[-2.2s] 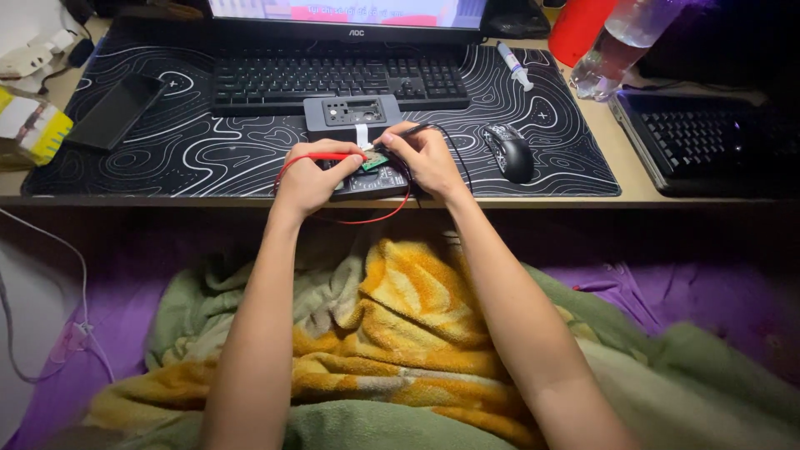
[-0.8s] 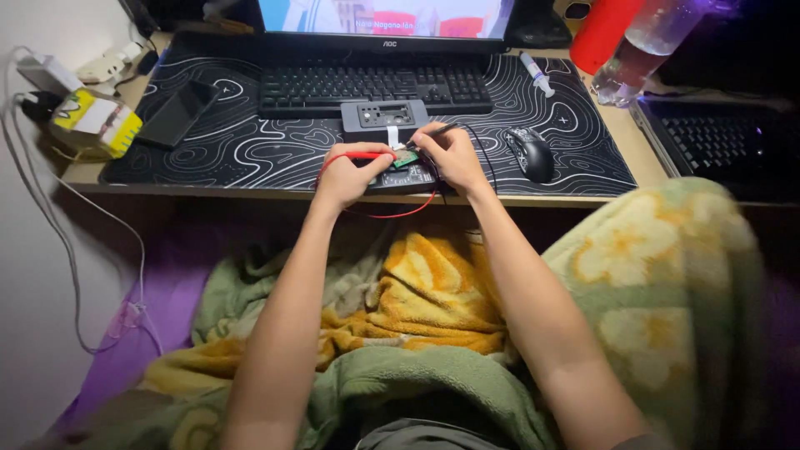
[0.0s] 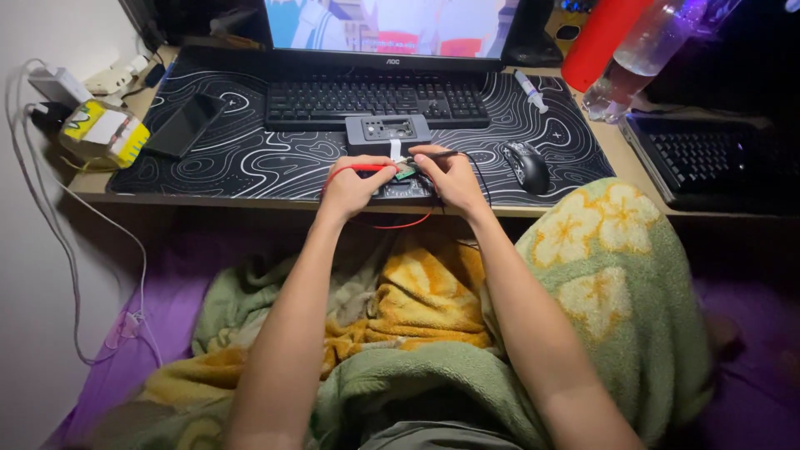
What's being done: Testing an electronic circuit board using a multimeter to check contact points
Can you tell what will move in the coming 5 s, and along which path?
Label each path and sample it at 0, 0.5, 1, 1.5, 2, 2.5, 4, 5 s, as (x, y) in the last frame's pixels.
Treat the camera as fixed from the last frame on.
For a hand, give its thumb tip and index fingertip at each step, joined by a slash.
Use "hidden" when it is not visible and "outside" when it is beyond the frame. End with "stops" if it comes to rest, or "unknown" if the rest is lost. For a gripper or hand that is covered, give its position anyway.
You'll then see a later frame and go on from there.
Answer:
red multimeter probe: (369, 167) (369, 167) (372, 167) (371, 167) (370, 166) (370, 166) (353, 159) (369, 165)
black multimeter probe: (434, 155) (435, 154) (436, 156) (438, 156) (433, 161) (434, 162) (431, 169) (430, 173)
left hand: (398, 170)/(395, 161) (398, 171)/(396, 161) (398, 171)/(397, 161) (399, 171)/(398, 162) (400, 169)/(397, 160) (399, 170)/(396, 161) (378, 151)/(380, 157) (395, 165)/(394, 164)
right hand: (417, 160)/(411, 153) (419, 154)/(414, 152) (417, 156)/(411, 151) (419, 154)/(413, 151) (415, 158)/(408, 153) (416, 159)/(409, 154) (406, 173)/(409, 155) (405, 174)/(406, 158)

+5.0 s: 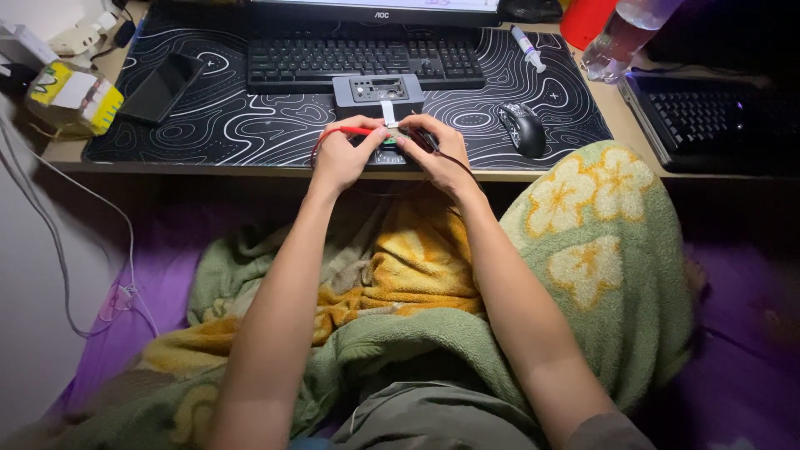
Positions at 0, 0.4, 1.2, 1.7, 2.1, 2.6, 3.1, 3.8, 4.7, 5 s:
black multimeter probe: (422, 138) (438, 123) (432, 127) (435, 126) stops
right hand: (397, 139)/(397, 122) (432, 114)/(418, 94) (412, 126)/(408, 120) (414, 126)/(410, 121) (413, 125)/(409, 121) (413, 124)/(409, 122) (415, 122)/(410, 122) stops

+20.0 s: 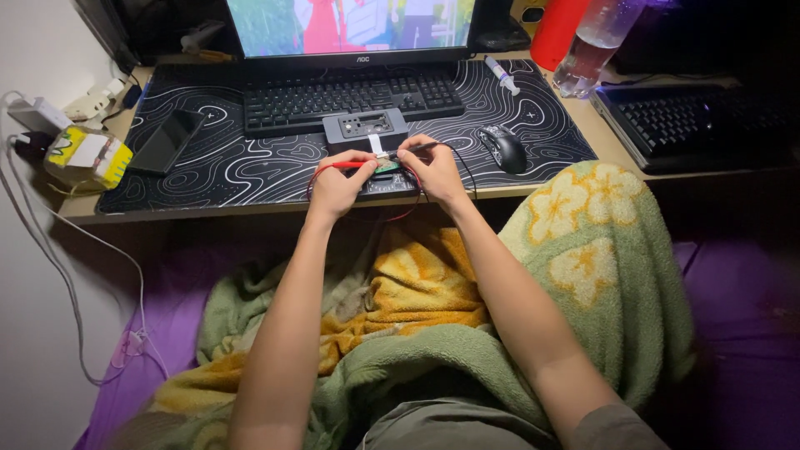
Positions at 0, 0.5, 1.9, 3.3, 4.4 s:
black multimeter probe: (418, 148) (415, 149) (413, 149) (418, 147) (424, 116)
right hand: (399, 153)/(399, 148) (395, 157)/(395, 150) (392, 157)/(392, 150) (400, 149)/(399, 147) (421, 107)/(417, 105)

